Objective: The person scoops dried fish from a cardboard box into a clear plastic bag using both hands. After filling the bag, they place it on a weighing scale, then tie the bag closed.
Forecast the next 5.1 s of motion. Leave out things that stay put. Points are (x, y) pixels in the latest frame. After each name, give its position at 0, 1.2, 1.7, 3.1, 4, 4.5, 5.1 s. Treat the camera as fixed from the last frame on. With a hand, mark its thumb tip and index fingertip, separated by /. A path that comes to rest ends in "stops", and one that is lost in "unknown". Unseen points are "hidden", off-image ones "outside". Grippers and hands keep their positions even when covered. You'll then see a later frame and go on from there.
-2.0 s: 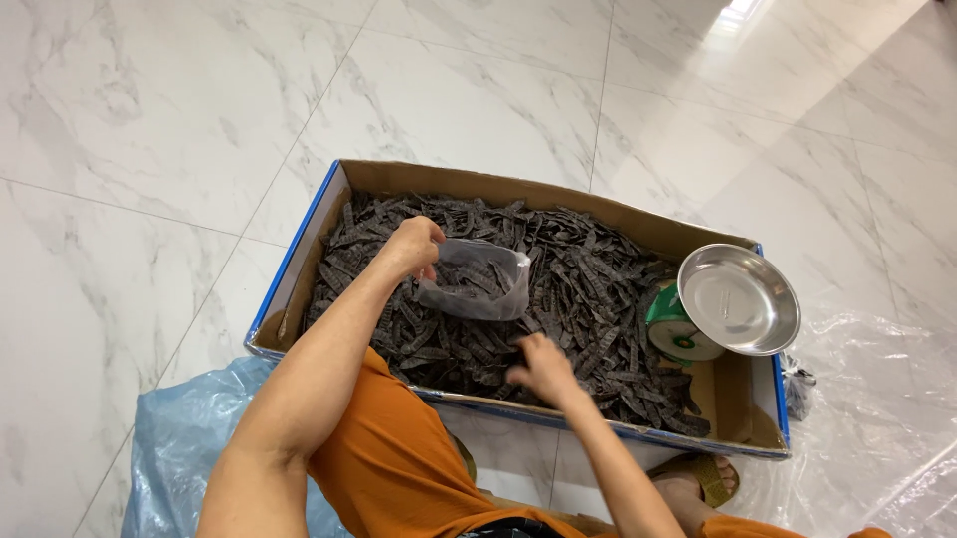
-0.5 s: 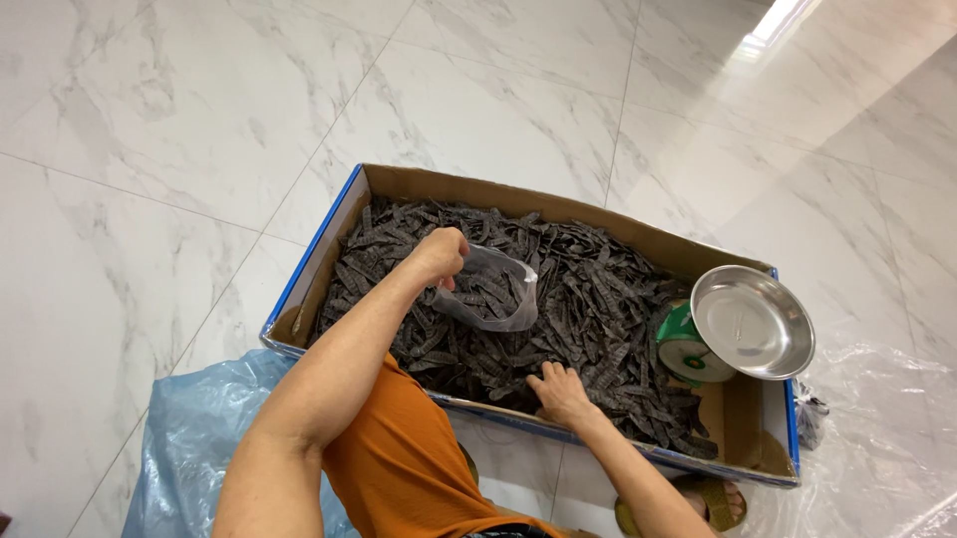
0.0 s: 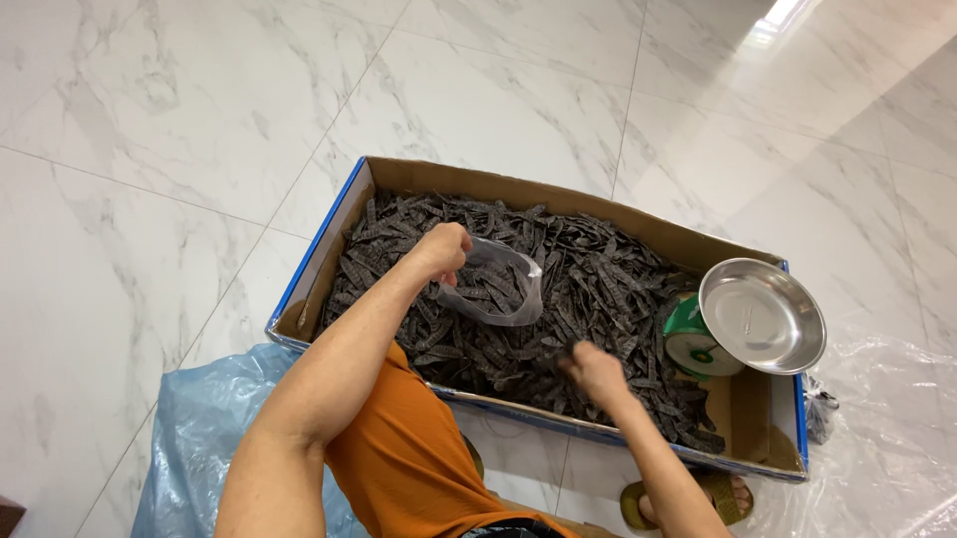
clear plastic bag: (490, 282) (490, 284) (491, 285) (494, 284) (501, 292) (466, 296) (491, 273)
handful of dark dried fish: hidden hidden hidden (527, 252) (499, 284) hidden hidden
left hand: (445, 260)/(464, 244) (447, 261)/(465, 246) (447, 262)/(465, 247) (467, 273)/(485, 248) (451, 270)/(474, 253) (437, 263)/(451, 247) (438, 249)/(457, 231)
right hand: (560, 362)/(574, 357) (589, 386)/(598, 367) (571, 385)/(587, 350) (521, 242)/(523, 240) (516, 307)/(525, 287) (507, 290)/(520, 293) (538, 258)/(535, 265)

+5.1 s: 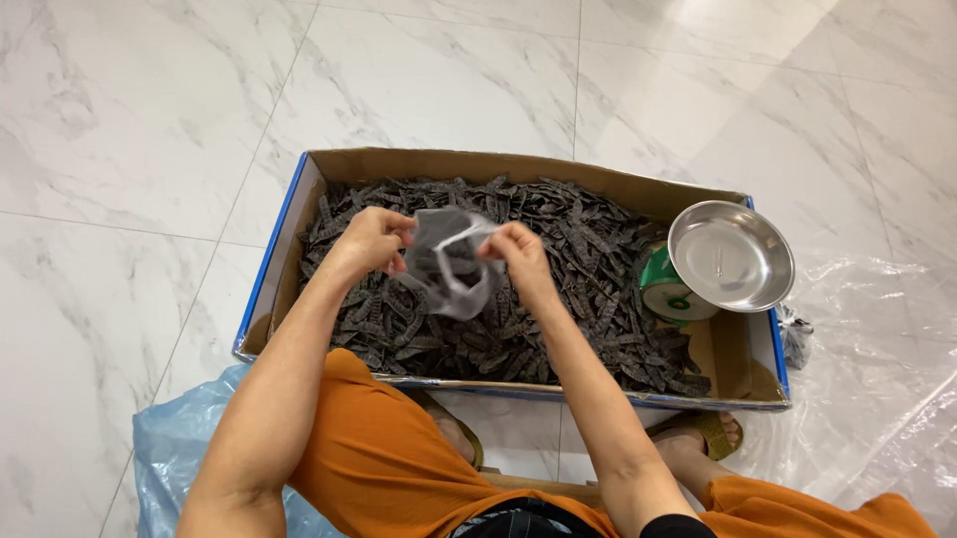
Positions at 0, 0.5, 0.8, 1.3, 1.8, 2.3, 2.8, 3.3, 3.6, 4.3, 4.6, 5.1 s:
clear plastic bag: (450, 262) (466, 276) (470, 270) (476, 266) (475, 264) (472, 264) (467, 268) (468, 262) (472, 263) (463, 269) (468, 268) (474, 262)
handful of dark dried fish: hidden hidden hidden hidden hidden hidden (567, 295) (570, 282) (626, 255) (489, 251) (451, 251) hidden
left hand: (390, 247)/(408, 224) (403, 257)/(422, 237) (402, 261)/(421, 238) (401, 253)/(421, 231) (408, 249)/(421, 231) (404, 254)/(425, 235) (402, 258)/(423, 237) (401, 254)/(422, 232) (407, 257)/(430, 237) (407, 259)/(423, 233) stops
right hand: (496, 238)/(494, 246) (520, 254)/(520, 255) (564, 279)/(566, 271) (549, 297)/(567, 278) (580, 305)/(585, 297) (555, 279)/(575, 265) (569, 316)/(577, 301) (566, 296)/(572, 281) (616, 274)/(617, 272) (490, 262)/(481, 245) (461, 273)/(460, 236) (569, 321)/(573, 314)

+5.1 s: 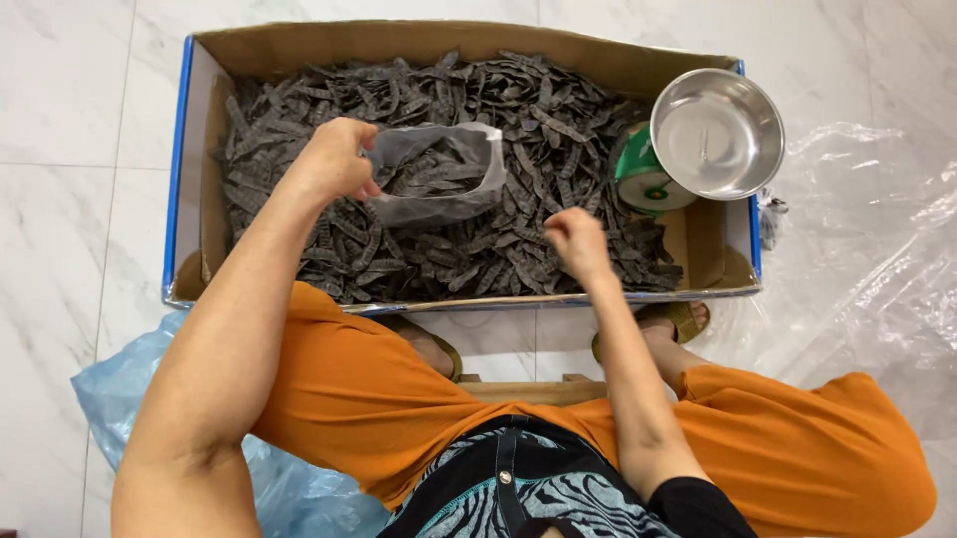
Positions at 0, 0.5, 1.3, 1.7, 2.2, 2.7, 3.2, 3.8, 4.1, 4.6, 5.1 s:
handful of dark dried fish: hidden (563, 192) (562, 210) (569, 172) (431, 163) hidden hidden hidden hidden hidden hidden
right hand: (545, 230)/(549, 221) (562, 208)/(556, 208) (554, 229)/(553, 219) (557, 183)/(550, 171) (451, 169)/(443, 153) (526, 149)/(522, 141) (514, 222)/(497, 206) (490, 256)/(481, 221) (496, 251)/(496, 241) (549, 243)/(546, 229) (512, 252)/(531, 232)

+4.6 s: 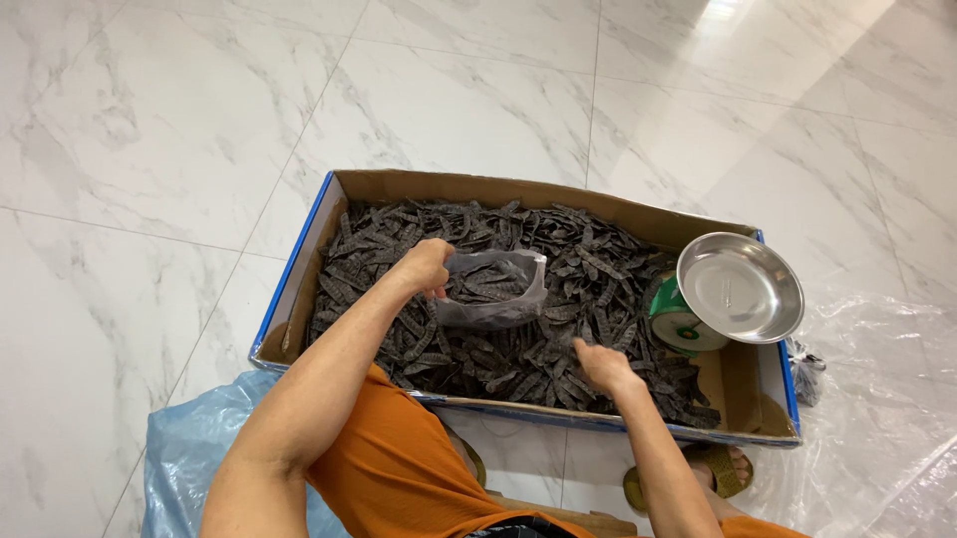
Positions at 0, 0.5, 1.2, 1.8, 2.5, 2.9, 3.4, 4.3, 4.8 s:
handful of dark dried fish: hidden hidden (586, 338) (586, 340) (625, 314) (555, 216) (485, 282) hidden hidden
right hand: (585, 364)/(584, 351) (550, 368)/(569, 353) (573, 347)/(606, 353) (584, 360)/(599, 353) (614, 326)/(613, 319) (542, 224)/(536, 226) (503, 292)/(499, 273) (567, 374)/(580, 366) (567, 355)/(554, 335)

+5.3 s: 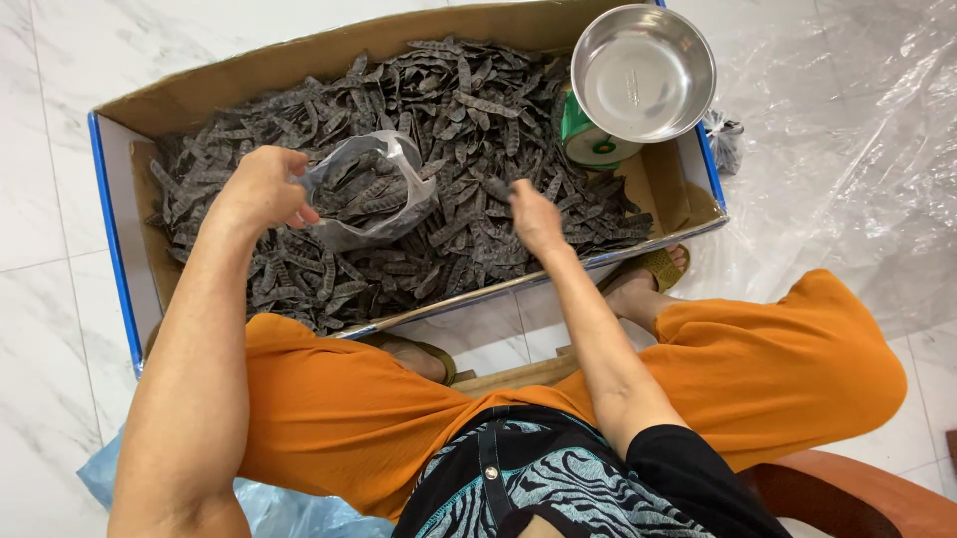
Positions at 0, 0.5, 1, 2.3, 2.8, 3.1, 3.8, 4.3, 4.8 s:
clear plastic bag: (368, 190) (365, 192) (367, 192) (377, 219) (381, 218) (382, 220) (378, 219) stops
handful of dark dried fish: (498, 190) (495, 203) (487, 218) (379, 208) hidden hidden hidden hidden hidden
right hand: (509, 199)/(517, 193) (491, 213)/(500, 204) (489, 246)/(491, 194) (396, 229)/(395, 199) (497, 206)/(490, 193) (480, 232)/(460, 208) (474, 238)/(461, 195) (489, 197)/(500, 191) (485, 204)/(491, 200)

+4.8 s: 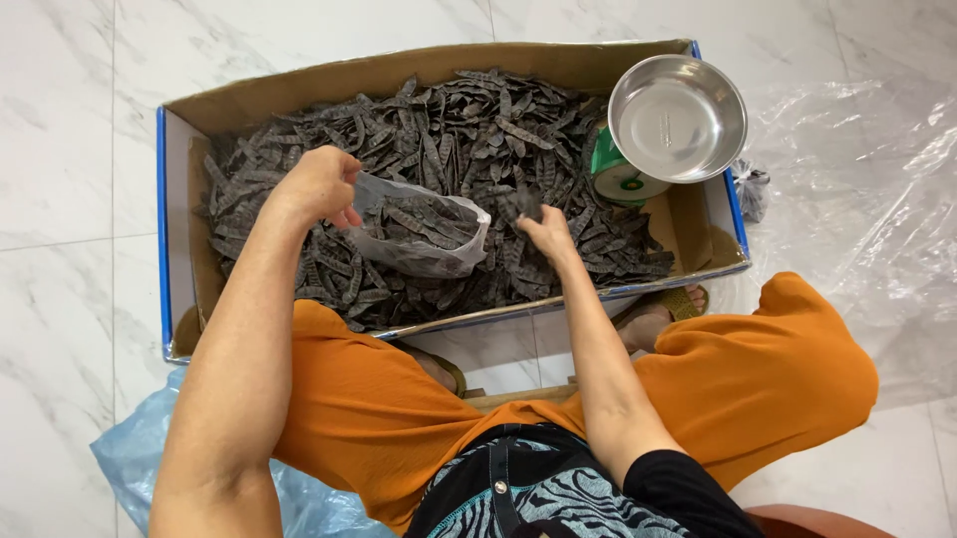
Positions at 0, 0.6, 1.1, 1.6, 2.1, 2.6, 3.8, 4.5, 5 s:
clear plastic bag: (419, 229) (415, 231) (410, 232) (407, 235) (395, 239) (405, 236) (702, 83) (686, 98) (686, 94)
handful of dark dried fish: (522, 206) (505, 223) (531, 147) (434, 94) (388, 221) hidden hidden hidden hidden
left hand: (332, 198)/(353, 169) (331, 202)/(352, 169) (333, 201)/(353, 167) (332, 207)/(352, 174) (328, 207)/(347, 174) (329, 207)/(349, 175) outside (663, 51)/(672, 30) (655, 60)/(666, 38)
right hand: (518, 222)/(523, 218) (498, 239)/(507, 224) (519, 175)/(528, 164) (421, 127)/(439, 101) (397, 243)/(387, 194) (454, 235)/(463, 235) (771, 40)/(766, 48) (731, 78)/(733, 74) (734, 71)/(754, 61)

